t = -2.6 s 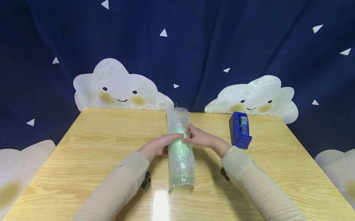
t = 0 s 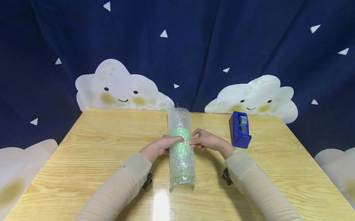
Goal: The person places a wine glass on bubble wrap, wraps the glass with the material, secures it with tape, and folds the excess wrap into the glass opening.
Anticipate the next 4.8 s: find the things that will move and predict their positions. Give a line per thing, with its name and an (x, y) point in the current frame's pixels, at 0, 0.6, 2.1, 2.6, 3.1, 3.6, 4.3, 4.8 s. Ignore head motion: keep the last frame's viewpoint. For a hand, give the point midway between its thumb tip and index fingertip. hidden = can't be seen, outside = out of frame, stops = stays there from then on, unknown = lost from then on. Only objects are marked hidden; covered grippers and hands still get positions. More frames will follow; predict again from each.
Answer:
green cup in bubble wrap: (182, 153) (181, 153) (180, 151) (182, 150) (184, 141) (187, 133) stops
left hand: (181, 140) (181, 140) (178, 138) (179, 134) (181, 126) (183, 130) (182, 125) (179, 119)
right hand: (192, 138) (190, 143) (191, 141) (191, 139) (191, 131) (193, 134) stops

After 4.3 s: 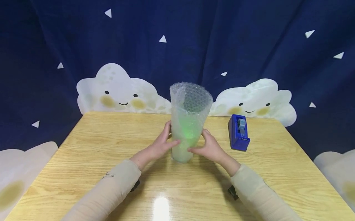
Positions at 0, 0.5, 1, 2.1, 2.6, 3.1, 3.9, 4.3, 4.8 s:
left hand: (181, 128) (177, 121) unknown
right hand: (191, 137) (192, 137) (190, 138) (196, 126) (195, 122) unknown

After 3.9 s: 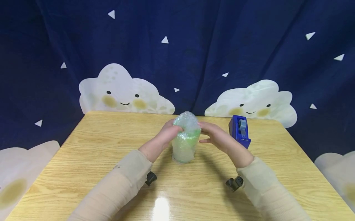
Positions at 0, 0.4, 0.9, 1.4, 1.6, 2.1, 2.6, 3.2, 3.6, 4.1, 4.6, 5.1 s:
right hand: (196, 124) (195, 127) (197, 128) (197, 128) (195, 124) (196, 125) (195, 129) (198, 130) (192, 130) (194, 133) (194, 132) (195, 127)

